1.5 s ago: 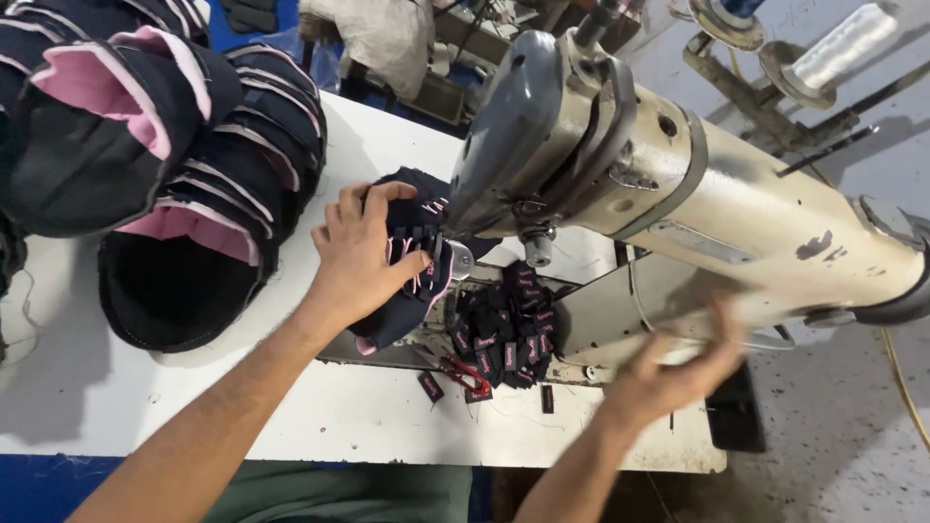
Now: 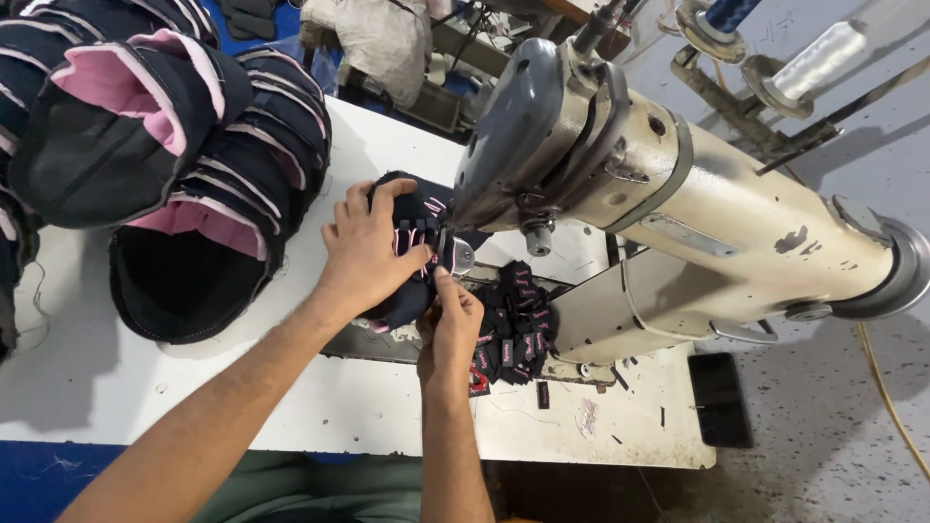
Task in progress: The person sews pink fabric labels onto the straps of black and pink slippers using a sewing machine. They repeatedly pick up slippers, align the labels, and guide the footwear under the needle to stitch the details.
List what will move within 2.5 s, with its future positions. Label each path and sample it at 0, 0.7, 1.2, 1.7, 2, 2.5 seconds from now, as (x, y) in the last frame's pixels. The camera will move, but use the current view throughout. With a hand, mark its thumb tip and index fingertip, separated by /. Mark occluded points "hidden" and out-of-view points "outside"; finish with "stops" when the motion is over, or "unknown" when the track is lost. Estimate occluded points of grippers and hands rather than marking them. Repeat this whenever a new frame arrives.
red thread snips: (478, 382) (478, 382) (478, 382) (478, 382) (491, 359) (508, 330)
left hand: (423, 257)/(405, 185) (427, 252)/(407, 177) (425, 242)/(406, 171) (422, 228)/(404, 157) (476, 150)/(491, 114) (513, 167)/(531, 150)
right hand: (445, 271)/(434, 295) (442, 272)/(431, 294) (648, 310)/(683, 294) (661, 331)/(705, 317) (438, 360)/(442, 340) (496, 308)/(477, 320)

